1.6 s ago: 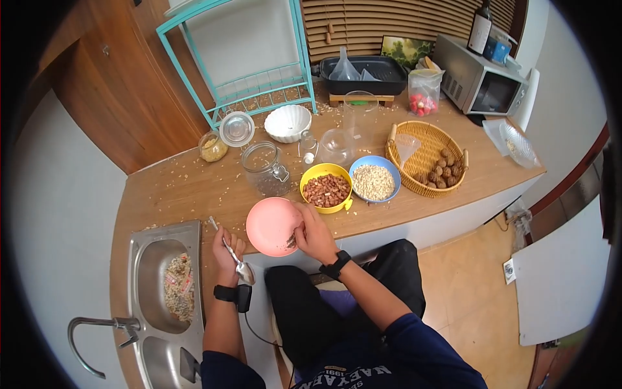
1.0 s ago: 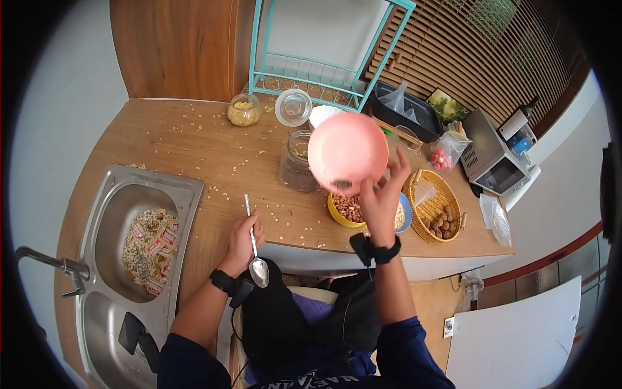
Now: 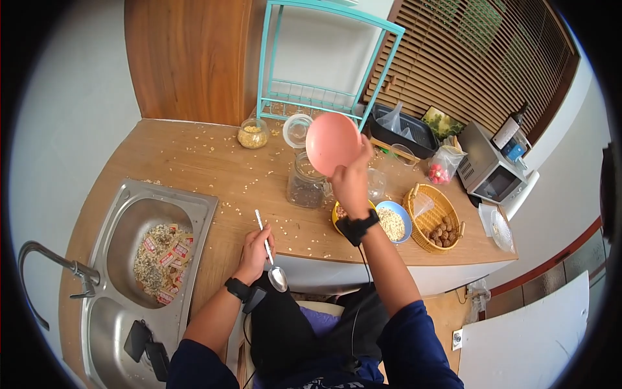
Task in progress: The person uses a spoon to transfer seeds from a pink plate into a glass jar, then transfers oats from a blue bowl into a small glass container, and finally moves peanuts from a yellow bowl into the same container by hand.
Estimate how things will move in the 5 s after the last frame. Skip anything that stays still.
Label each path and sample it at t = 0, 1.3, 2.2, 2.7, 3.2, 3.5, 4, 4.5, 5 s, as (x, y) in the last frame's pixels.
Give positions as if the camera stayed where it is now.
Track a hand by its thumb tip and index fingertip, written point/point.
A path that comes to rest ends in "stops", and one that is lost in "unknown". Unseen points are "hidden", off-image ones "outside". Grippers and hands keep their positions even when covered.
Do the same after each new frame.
pink plate: (333, 144) (295, 228) stops
glass jar with hinged lid: (308, 181) (307, 174) (302, 158) stops
left hand: (266, 223)/(269, 244) (256, 220)/(262, 237) stops
right hand: (345, 166)/(358, 135) (312, 197)/(307, 188) (346, 222)/(347, 213) (378, 210)/(383, 201) (375, 221)/(383, 212) (377, 218)/(384, 214) (381, 210)/(387, 213) (390, 215)/(390, 207) (338, 238)/(332, 227)

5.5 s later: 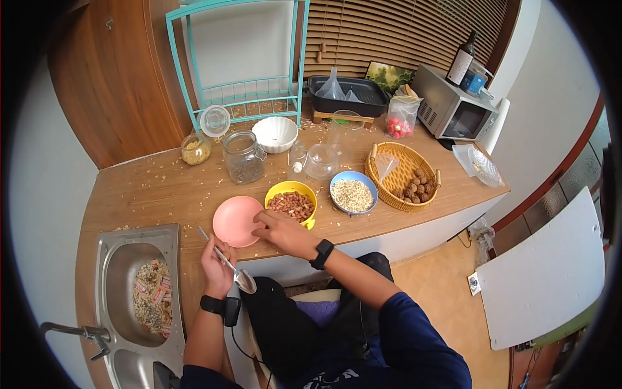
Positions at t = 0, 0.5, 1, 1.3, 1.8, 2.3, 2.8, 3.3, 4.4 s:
pink plate: (239, 221) (225, 222) stops
metal spoon: (229, 264) (230, 264) (229, 263) (231, 264) (231, 263) (230, 263) (233, 262) (317, 225) (336, 212)
yellow bowl of peanuts: (291, 204) (276, 207) stops
small round glass container: (322, 161) (322, 161) (322, 161) (322, 161) (318, 166) (312, 178) (315, 191) stops
left hand: (209, 234)/(220, 250) (209, 234)/(219, 250) (211, 234)/(221, 250) (212, 235)/(220, 251) (212, 234)/(221, 250) (212, 234)/(221, 250) (216, 234)/(224, 249) (312, 225)/(311, 221) (335, 209)/(333, 207)
right hand: (267, 239)/(256, 233) (277, 238)/(268, 217) (280, 240)/(272, 219) (312, 187)/(317, 170) (315, 180)/(314, 171) (310, 186)/(308, 180) (373, 201)/(380, 185) (369, 207)/(370, 200) (368, 211)/(370, 201)

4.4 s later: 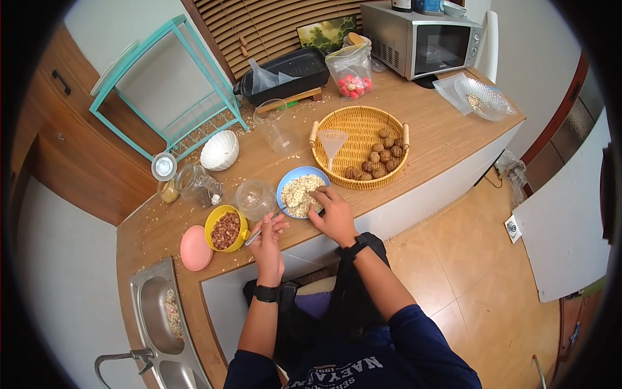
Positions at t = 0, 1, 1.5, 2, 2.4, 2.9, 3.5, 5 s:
metal spoon: (272, 219) (249, 224) (275, 220) (273, 222) (254, 215) (234, 217) (274, 216) (223, 209)
left hand: (265, 218)/(271, 213) (247, 229)/(248, 218) (276, 218)/(279, 213) (266, 222)/(273, 215) (242, 220)/(250, 213) (226, 220)/(229, 212) (276, 224)/(279, 214) (215, 213)/(220, 205)
right hand: (311, 206)/(312, 194) (322, 207)/(323, 184) (323, 208)/(324, 184) (322, 208)/(321, 189) (315, 207)/(318, 196) stops

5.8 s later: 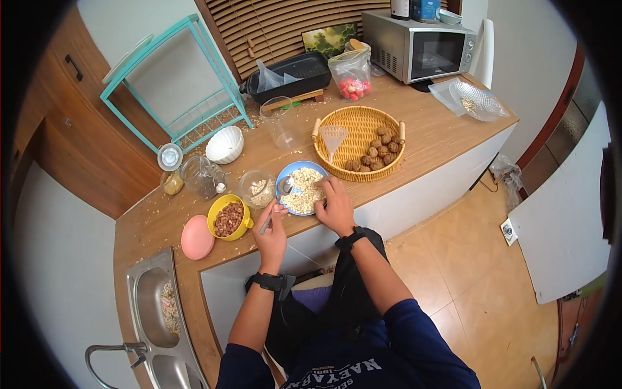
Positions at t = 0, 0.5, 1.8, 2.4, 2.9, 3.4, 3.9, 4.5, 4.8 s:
metal spoon: (276, 206) (293, 206) (244, 202) (269, 208) (281, 213) (279, 213) (246, 196) (241, 196) (276, 195)
left hand: (277, 208)/(277, 199) (290, 207)/(294, 203) (238, 205)/(239, 200) (268, 209)/(271, 207) (278, 212)/(282, 209) (270, 215)/(275, 211) (235, 198)/(240, 194) (239, 203)/(239, 193) (277, 203)/(277, 193)

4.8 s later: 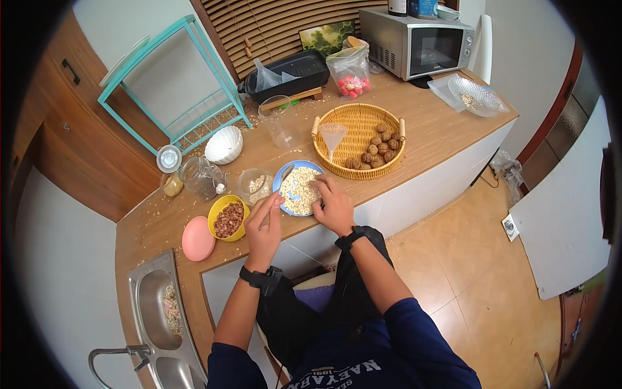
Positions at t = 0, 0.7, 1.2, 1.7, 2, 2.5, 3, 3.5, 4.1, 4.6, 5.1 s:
metal spoon: (276, 194) (288, 203) (292, 205) (276, 203) (280, 212) (270, 218) (280, 216) (272, 217) (236, 196) (246, 197) (283, 212)
left hand: (277, 203)/(277, 192) (291, 205)/(293, 197) (294, 211)/(295, 202) (277, 211)/(276, 202) (279, 221)/(279, 214) (268, 217)/(271, 215) (280, 211)/(287, 210) (263, 216)/(271, 213) (222, 201)/(229, 197) (245, 205)/(245, 196) (280, 220)/(281, 210)

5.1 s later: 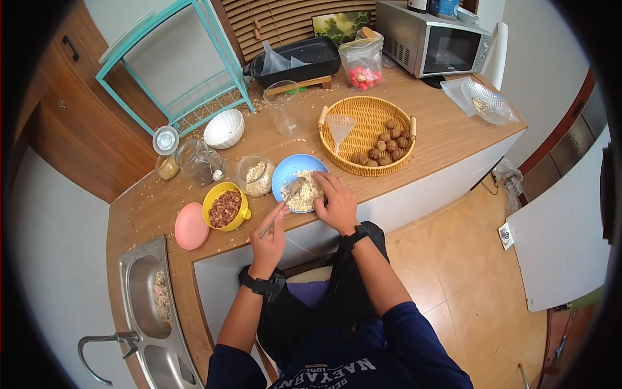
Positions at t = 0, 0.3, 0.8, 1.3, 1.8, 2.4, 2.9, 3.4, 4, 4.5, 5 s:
metal spoon: (283, 205) (288, 200) (280, 191) (292, 202) (267, 204) (284, 206) (268, 202) (227, 180) (282, 190) (285, 186) (302, 195)
left hand: (279, 213)/(281, 203) (284, 207)/(286, 195) (284, 200)/(285, 189) (292, 208)/(294, 197) (267, 202)/(269, 201) (280, 203)/(288, 201) (261, 202)/(267, 197) (217, 180)/(224, 175) (277, 203)/(280, 191) (285, 198)/(286, 185) (299, 209)/(303, 197)

